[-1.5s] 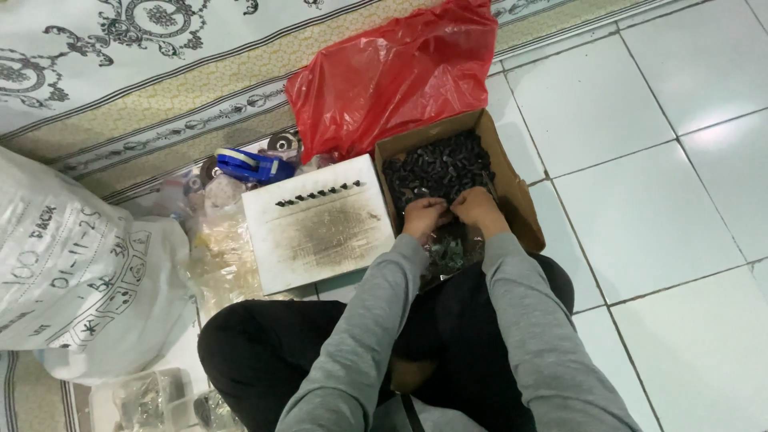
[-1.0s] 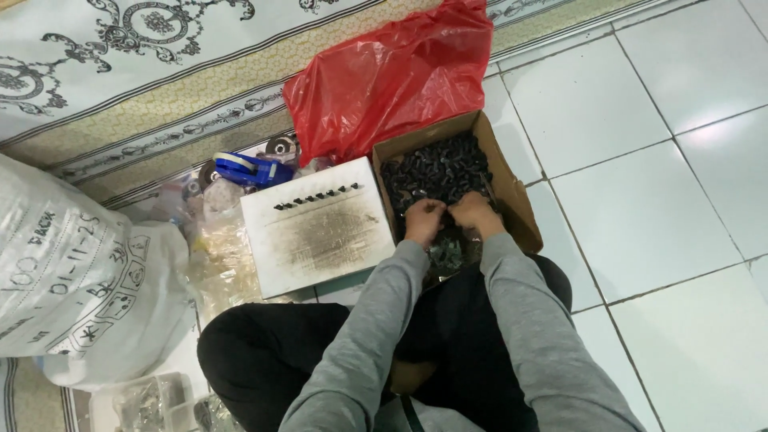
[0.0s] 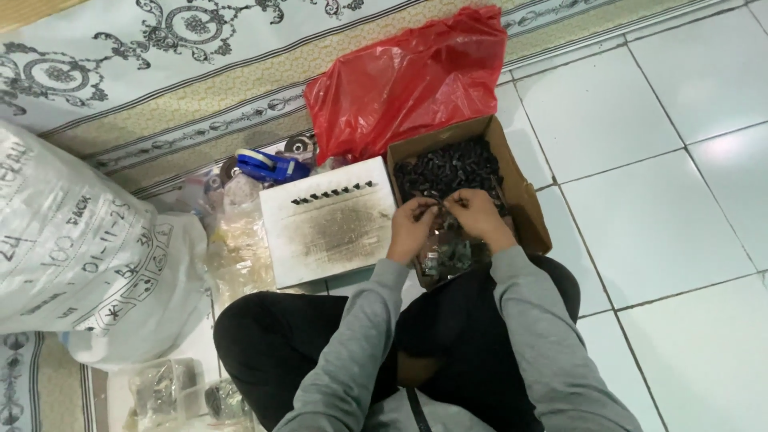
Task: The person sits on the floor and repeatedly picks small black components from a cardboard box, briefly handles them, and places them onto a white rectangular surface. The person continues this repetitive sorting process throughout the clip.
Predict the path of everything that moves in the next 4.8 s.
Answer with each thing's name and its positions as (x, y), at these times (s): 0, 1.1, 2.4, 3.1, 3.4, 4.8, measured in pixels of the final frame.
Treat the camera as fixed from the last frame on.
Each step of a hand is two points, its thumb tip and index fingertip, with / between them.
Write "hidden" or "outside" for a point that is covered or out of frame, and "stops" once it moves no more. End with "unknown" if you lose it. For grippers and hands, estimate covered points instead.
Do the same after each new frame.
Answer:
small black component: (439, 204) (417, 226) (284, 203) stops
left hand: (437, 209)/(438, 203) (414, 231)/(417, 223) (328, 225)/(335, 220) (318, 228)/(326, 222) (313, 222)/(318, 215) (424, 193)/(420, 188)
right hand: (449, 202)/(448, 205) (420, 224)/(419, 228) (277, 206)/(275, 203) (283, 211)/(280, 203) (305, 199)/(304, 190) (438, 190)/(438, 195)

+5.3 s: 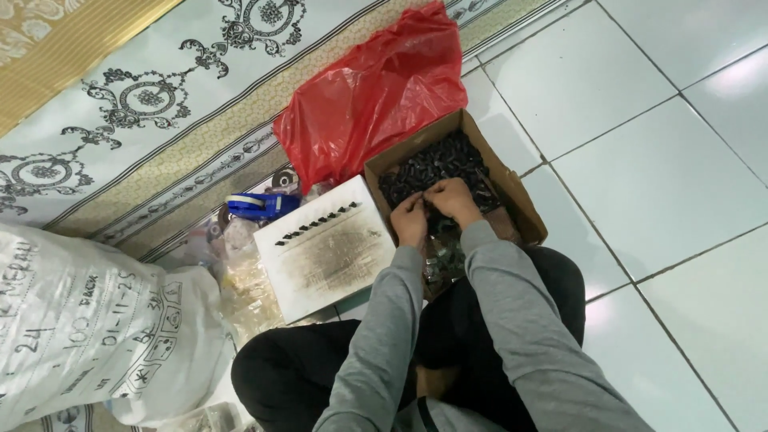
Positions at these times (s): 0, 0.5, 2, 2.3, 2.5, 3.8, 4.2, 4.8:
small black component: hidden hidden (292, 265) (261, 254) (256, 253) (266, 251) stops
left hand: (420, 201)/(421, 194) (425, 213)/(427, 211) (282, 271)/(288, 263) (286, 272)/(292, 259) (309, 262)/(316, 251) (302, 267)/(309, 256) (338, 278)/(338, 261) (340, 282)/(337, 262)
right hand: (426, 194)/(427, 194) (447, 194)/(446, 200) (292, 269)/(293, 263) (261, 258)/(258, 253) (255, 256)/(253, 252) (311, 217)/(311, 208) (453, 234)/(459, 226) (450, 248)/(457, 238)

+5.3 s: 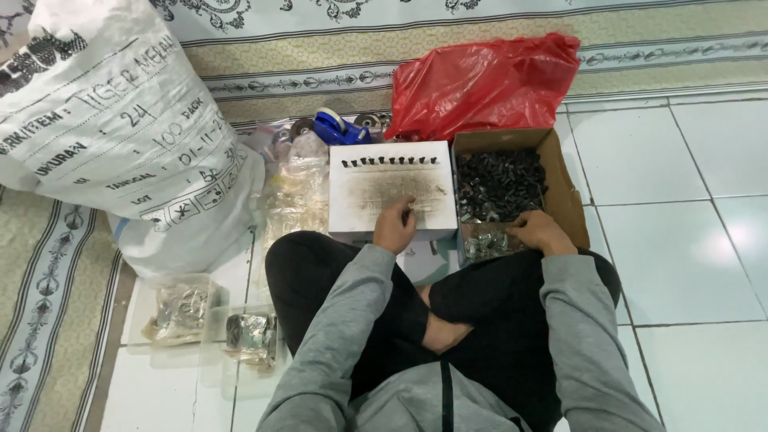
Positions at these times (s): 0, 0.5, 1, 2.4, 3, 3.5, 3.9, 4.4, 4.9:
left hand: (412, 213)/(414, 198) (436, 235)/(442, 225) (488, 229)/(488, 230) (494, 192)/(490, 191) (489, 189)/(488, 187) (485, 189)/(484, 187) (490, 188)/(487, 187) (486, 189)/(485, 187) (493, 190)/(491, 191)
right hand: (508, 229)/(515, 226) (508, 230)/(512, 226) (518, 231)/(520, 232) (500, 216)/(500, 220) (499, 215)/(497, 224) (500, 209)/(497, 219) (500, 201)/(493, 203) (493, 206)/(491, 206) (499, 192)/(499, 188)

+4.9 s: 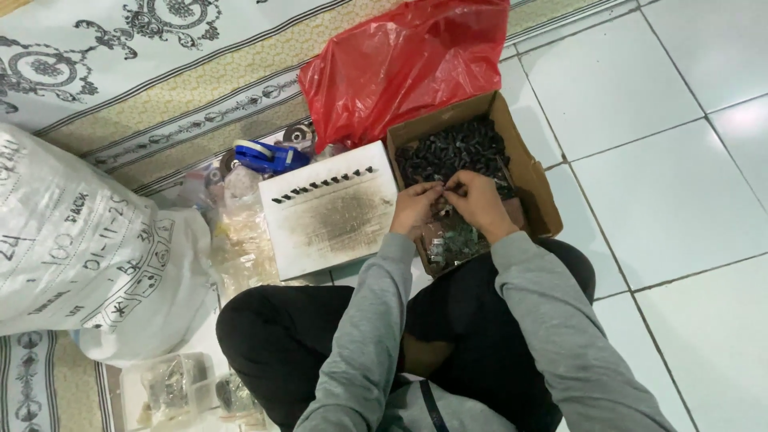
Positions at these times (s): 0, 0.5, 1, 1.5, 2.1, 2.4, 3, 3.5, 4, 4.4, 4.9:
left hand: (443, 187)/(442, 185) (441, 192)/(442, 191) (435, 191)/(438, 190) (437, 196)/(437, 192) (437, 197)/(438, 193) (435, 196)/(436, 191) (435, 201)/(434, 191) (435, 200)/(436, 192) (436, 204)/(436, 198) (441, 194)/(440, 192) (429, 199)/(430, 188)
right hand: (447, 192)/(447, 185) (445, 195)/(444, 187) (445, 191)/(443, 184) (442, 202)/(443, 186) (442, 201)/(440, 193) (443, 199)/(441, 190) (445, 200)/(441, 191) (446, 195)/(442, 192) (442, 201)/(443, 201) (446, 197)/(442, 188) (447, 195)/(440, 188)

